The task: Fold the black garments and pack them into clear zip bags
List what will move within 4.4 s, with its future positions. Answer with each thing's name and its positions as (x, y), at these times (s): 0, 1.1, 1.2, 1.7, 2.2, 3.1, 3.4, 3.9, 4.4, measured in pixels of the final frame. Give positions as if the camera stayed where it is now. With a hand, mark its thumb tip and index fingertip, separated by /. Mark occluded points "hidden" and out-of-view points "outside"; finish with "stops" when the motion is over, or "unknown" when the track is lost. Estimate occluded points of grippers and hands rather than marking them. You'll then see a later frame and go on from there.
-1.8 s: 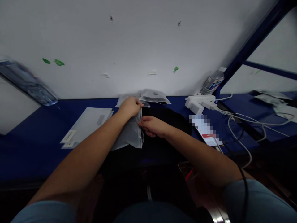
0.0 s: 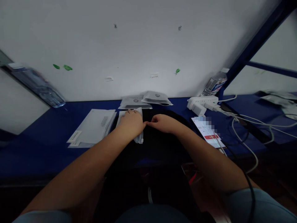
clear zip bag packed with a black garment: (130, 123) (133, 123) (134, 123) (136, 116) (138, 95) stops
left hand: (146, 122)/(137, 114) (124, 132)/(137, 120) (127, 131)/(136, 118) (129, 122)/(137, 112) (137, 99)/(140, 92) (144, 137)/(143, 123) (142, 137)/(140, 123) (141, 131)/(140, 120) (143, 134)/(140, 119)
right hand: (147, 125)/(152, 127) (160, 127)/(157, 127) (161, 128)/(157, 127) (161, 127)/(157, 127) (160, 127)/(157, 127) (152, 134)/(151, 120) (150, 133)/(149, 119) (161, 131)/(156, 121) (162, 133)/(155, 121)

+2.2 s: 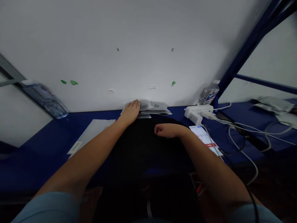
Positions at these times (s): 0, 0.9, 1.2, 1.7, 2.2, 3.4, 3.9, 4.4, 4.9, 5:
left hand: (136, 109)/(140, 102) (144, 147)/(142, 132) (142, 147)/(140, 132) (141, 141)/(140, 129) (143, 144)/(140, 129) (139, 140)/(140, 130) (138, 140)/(140, 130) (136, 142)/(141, 135) (139, 176)/(145, 150) (138, 171)/(145, 151)
right hand: (160, 136)/(156, 136) (151, 143)/(150, 129) (149, 143)/(148, 128) (160, 141)/(155, 130) (161, 142)/(154, 130) (164, 140)/(157, 135) (165, 140)/(157, 136) (164, 143)/(157, 140) (166, 147)/(157, 141) (166, 147)/(157, 141)

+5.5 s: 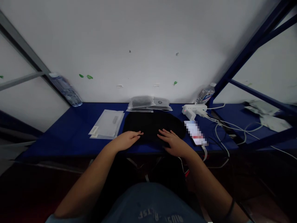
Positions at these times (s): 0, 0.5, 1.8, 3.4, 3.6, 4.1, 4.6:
black garment: (152, 131) (151, 130) (151, 132) (153, 131) (153, 131) (151, 131) (143, 132)
left hand: (139, 137)/(144, 134) (123, 148)/(131, 143) (137, 129)/(139, 122) (132, 133)/(136, 128) stops
right hand: (165, 147)/(157, 135) (171, 146)/(163, 139) (162, 126)/(160, 121) (176, 134)/(181, 125) (177, 132)/(180, 124) (171, 131)/(175, 122) (152, 136)/(148, 130)

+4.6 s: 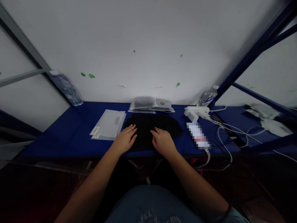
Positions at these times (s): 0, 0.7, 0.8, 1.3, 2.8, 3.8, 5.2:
black garment: (145, 133) (149, 132) (150, 132) (149, 132) (146, 131) (148, 130) (161, 129)
clear zip bag with a white label: (109, 124) (109, 124) (109, 124) (109, 124) (109, 124) (109, 123) (127, 123)
left hand: (136, 135)/(138, 129) (136, 135)/(138, 129) (136, 135)/(138, 129) (136, 135)/(138, 129) (132, 136)/(137, 129) (120, 127)/(118, 126) (133, 130)/(132, 129)
right hand: (154, 137)/(151, 131) (167, 132)/(163, 127) (172, 130)/(170, 127) (166, 130)/(169, 124) (139, 138)/(139, 129) (149, 137)/(143, 127) (163, 131)/(160, 121)

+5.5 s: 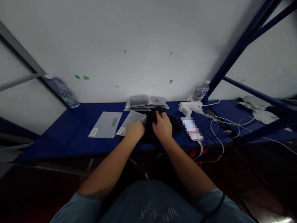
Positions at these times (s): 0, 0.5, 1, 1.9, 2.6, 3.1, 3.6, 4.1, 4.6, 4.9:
black garment: (156, 119) (151, 123) (149, 120) (149, 124) (148, 126) (148, 124) (148, 124) (146, 125) stops
clear zip bag with a white label: (132, 123) (131, 121) (131, 124) (130, 122) (129, 125) (128, 124) (127, 123) (125, 121) stops
left hand: (141, 126)/(140, 128) (139, 130)/(143, 122) (141, 125)/(143, 120) (139, 124)/(141, 118) (141, 121)/(141, 120) (140, 117)/(140, 119) (141, 116)/(142, 118) (140, 114)/(142, 113) stops
right hand: (155, 121)/(157, 112) (151, 127)/(151, 116) (149, 125)/(148, 116) (144, 129)/(142, 124) (149, 116)/(154, 119) (149, 118)/(150, 117) (150, 118)/(146, 113) (147, 119)/(144, 120) (145, 116)/(143, 114) (145, 118)/(142, 118)

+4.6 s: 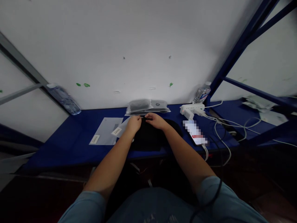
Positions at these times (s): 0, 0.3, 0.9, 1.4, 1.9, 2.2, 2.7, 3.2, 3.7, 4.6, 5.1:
left hand: (141, 118)/(142, 117) (141, 119)/(144, 118) (134, 130)/(134, 124) (134, 134)/(132, 130) (133, 132)/(132, 132) (134, 134)/(133, 134) (134, 135)/(133, 135) (135, 135)/(134, 136) (135, 135)/(133, 135) (137, 127)/(137, 127) (139, 124)/(137, 127)
right hand: (146, 121)/(144, 119) (147, 123)/(143, 123) (152, 123)/(154, 121) (149, 132)/(147, 127) (148, 132)/(147, 129) (149, 134)/(149, 125) (144, 136)/(142, 133) (142, 131)/(141, 128) (139, 135)/(138, 135) (152, 128)/(151, 125) (147, 131)/(144, 128)

